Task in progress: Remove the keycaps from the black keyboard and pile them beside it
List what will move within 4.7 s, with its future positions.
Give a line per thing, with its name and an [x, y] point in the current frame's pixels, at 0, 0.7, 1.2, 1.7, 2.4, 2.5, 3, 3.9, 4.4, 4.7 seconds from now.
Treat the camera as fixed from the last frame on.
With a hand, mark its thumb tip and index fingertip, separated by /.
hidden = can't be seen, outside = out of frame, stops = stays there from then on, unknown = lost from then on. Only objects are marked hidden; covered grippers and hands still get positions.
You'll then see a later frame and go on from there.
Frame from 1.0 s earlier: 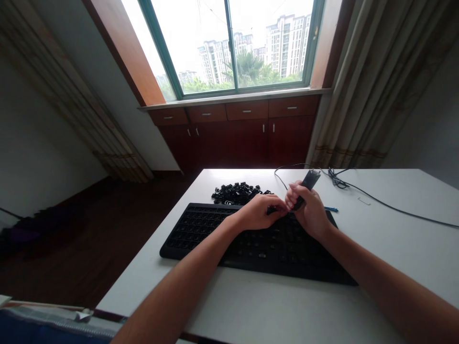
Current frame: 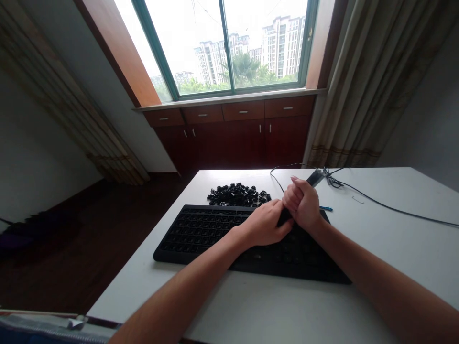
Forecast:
left hand: [292, 222]/[292, 213] [286, 207]/[292, 204] [280, 194]/[287, 215] [281, 196]/[287, 206] [288, 205]/[290, 198] [286, 203]/[288, 195] [283, 202]/[285, 190] [275, 201]/[279, 191] [280, 209]/[285, 203] [279, 208]/[285, 204]
right hand: [292, 177]/[305, 199] [296, 174]/[294, 193] [291, 180]/[294, 190] [292, 179]/[291, 179] [293, 178]/[291, 190] [292, 179]/[291, 195] [285, 184]/[282, 190] [297, 175]/[304, 188] [296, 178]/[303, 191] [299, 179]/[305, 193]

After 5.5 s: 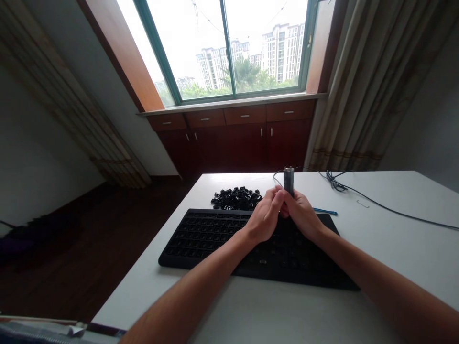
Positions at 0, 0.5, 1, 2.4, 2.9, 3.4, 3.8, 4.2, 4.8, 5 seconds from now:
dark gray keycap puller tool: [289, 188] [288, 189] [313, 185] [312, 187] [313, 186] [309, 186] [313, 186] [313, 191] [311, 193] [308, 191]
left hand: [281, 192]/[288, 192] [294, 198]/[294, 192] [292, 213]/[293, 207] [247, 188]/[245, 189] [259, 192]/[257, 194] [288, 219]/[295, 217] [287, 225]/[299, 223] [286, 224]/[298, 225] [286, 224]/[298, 225] [284, 219]/[292, 214]
right hand: [277, 187]/[280, 201] [276, 190]/[279, 202] [303, 178]/[303, 199] [299, 181]/[305, 197] [299, 179]/[300, 193] [298, 180]/[295, 183] [303, 176]/[308, 192] [301, 179]/[309, 198] [297, 183]/[306, 202] [296, 185]/[305, 203]

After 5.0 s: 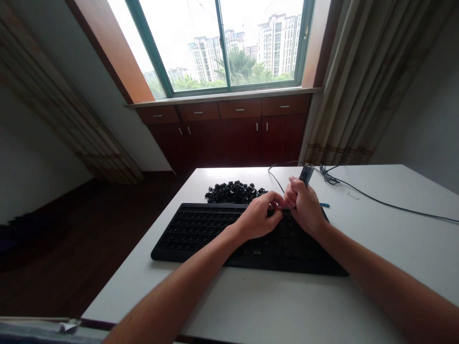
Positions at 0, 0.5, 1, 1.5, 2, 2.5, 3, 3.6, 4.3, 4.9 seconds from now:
dark gray keycap puller tool: [302, 184] [301, 184] [294, 185] [274, 191] [273, 190] [295, 181] [303, 181] [297, 183] [291, 185] [271, 192]
left hand: [279, 212]/[286, 207] [283, 197]/[287, 194] [285, 199]/[287, 190] [277, 189]/[283, 190] [276, 190]/[282, 185] [278, 197]/[282, 206] [280, 198]/[283, 214] [279, 196]/[281, 215] [274, 188]/[279, 190] [277, 192]/[281, 188]
right hand: [290, 178]/[299, 197] [290, 176]/[295, 197] [282, 183]/[283, 194] [268, 199]/[267, 192] [267, 200]/[264, 192] [287, 181]/[282, 182] [291, 184]/[292, 182] [286, 186]/[288, 185] [280, 194]/[281, 192] [265, 202]/[259, 201]

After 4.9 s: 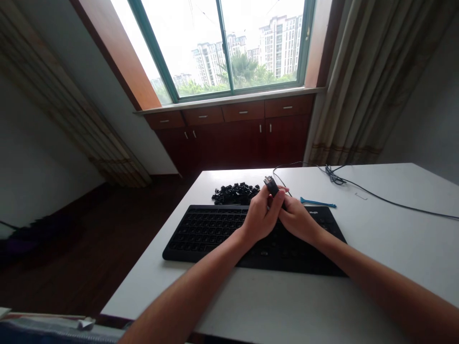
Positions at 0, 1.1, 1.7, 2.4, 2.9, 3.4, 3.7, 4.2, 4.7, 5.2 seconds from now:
dark gray keycap puller tool: [275, 192] [292, 184] [317, 179] [313, 177] [308, 181] [298, 182] [298, 183] [295, 189] [281, 195] [286, 191]
left hand: [282, 192]/[286, 188] [279, 192]/[289, 190] [291, 220]/[290, 214] [282, 206]/[285, 203] [284, 220]/[297, 219] [279, 211]/[288, 211] [279, 199]/[284, 198] [295, 210]/[290, 186] [287, 199]/[292, 192] [294, 206]/[285, 182]
right hand: [270, 202]/[264, 202] [277, 188]/[281, 199] [299, 177]/[308, 194] [299, 178]/[299, 171] [298, 180]/[304, 190] [291, 191]/[298, 199] [290, 189]/[297, 197] [284, 198]/[283, 202] [279, 205]/[271, 199] [275, 198]/[277, 203]

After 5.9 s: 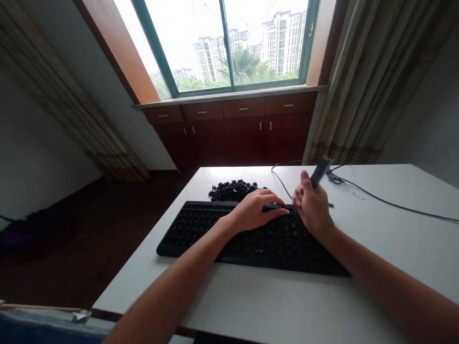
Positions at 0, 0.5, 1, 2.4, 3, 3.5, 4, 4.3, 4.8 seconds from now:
dark gray keycap puller tool: [316, 178] [314, 180] [318, 169] hidden [285, 193] [276, 199] [275, 195] [277, 200] [302, 183]
left hand: [287, 214]/[288, 209] [276, 201]/[274, 196] [287, 277]/[299, 206] [307, 254]/[300, 202] [305, 223]/[295, 190] [284, 200]/[294, 196] [281, 198]/[290, 193] [283, 203]/[291, 195] [299, 226]/[291, 194]
right hand: [303, 171]/[305, 193] [299, 174]/[302, 191] [305, 163]/[297, 175] unknown

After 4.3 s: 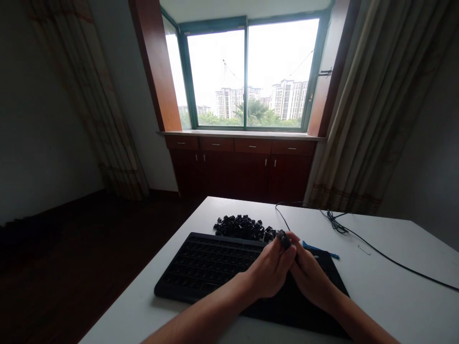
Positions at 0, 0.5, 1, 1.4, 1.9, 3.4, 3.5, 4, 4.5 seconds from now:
dark gray keycap puller tool: [285, 243] [309, 229] [307, 231] [287, 245] [280, 246] [286, 242] [299, 234] [330, 231] [321, 226]
left hand: [292, 248]/[299, 239] [307, 276]/[298, 238] [305, 285]/[298, 242] [295, 262]/[300, 239] [290, 245]/[300, 251] [298, 253]/[295, 238] [301, 259]/[293, 235] [305, 274]/[301, 266] [268, 232]/[267, 225]
right hand: [285, 252]/[274, 233] [303, 233]/[295, 237] [296, 233]/[300, 251] [281, 252]/[274, 249] [278, 259]/[268, 239] [277, 247]/[281, 256] [284, 238]/[292, 251] [309, 222]/[311, 240] [313, 220]/[310, 223]

